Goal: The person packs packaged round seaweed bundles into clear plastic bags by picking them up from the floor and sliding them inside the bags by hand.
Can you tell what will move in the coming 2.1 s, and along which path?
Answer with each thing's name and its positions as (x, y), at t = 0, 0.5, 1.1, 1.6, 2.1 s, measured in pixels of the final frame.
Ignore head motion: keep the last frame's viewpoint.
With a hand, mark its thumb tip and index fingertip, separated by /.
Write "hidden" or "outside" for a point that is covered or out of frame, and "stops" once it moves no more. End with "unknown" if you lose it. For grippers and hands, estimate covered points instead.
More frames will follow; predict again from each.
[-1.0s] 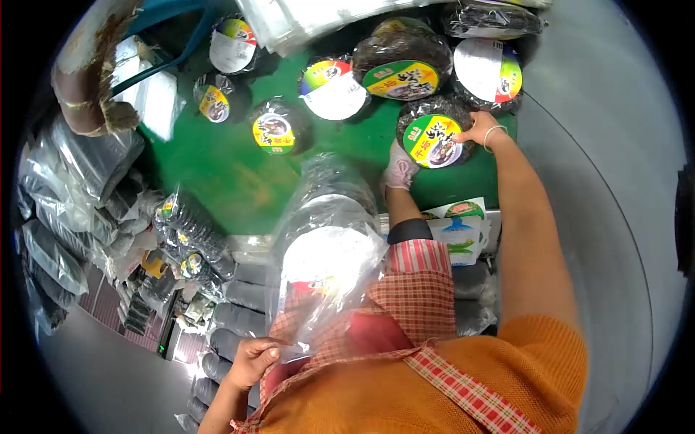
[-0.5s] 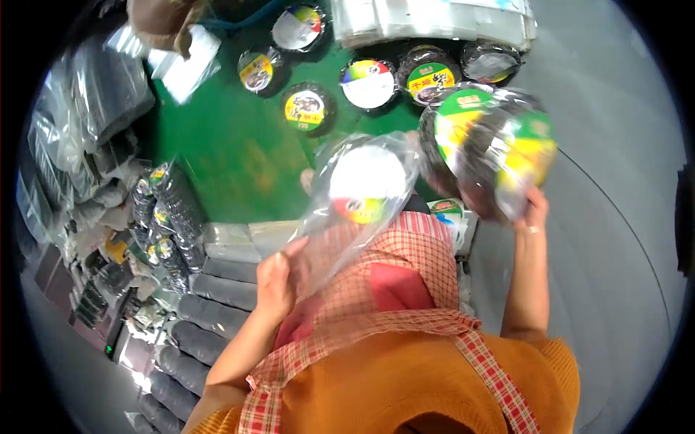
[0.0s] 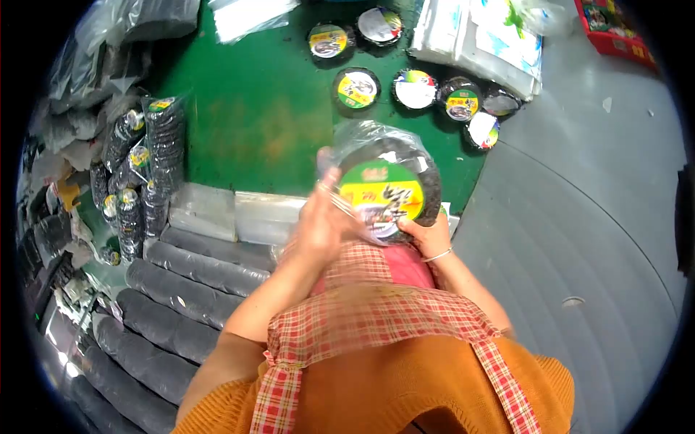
long clear plastic bag of seaweed bundles: (371, 168) (305, 192) (277, 200) (305, 182) (276, 199)
bunch of round seaweed packs with green-yellow labels: (386, 191) (331, 215) (319, 215) (314, 199) (274, 199)
left hand: (325, 186)/(345, 175) (308, 237)/(330, 232) (276, 231)/(293, 249) (304, 231)/(309, 219) (286, 196)/(317, 194)
right hand: (404, 224)/(409, 207) (362, 236)/(345, 206) (331, 214)/(322, 172) (338, 226)/(333, 188) (320, 207)/(321, 227)

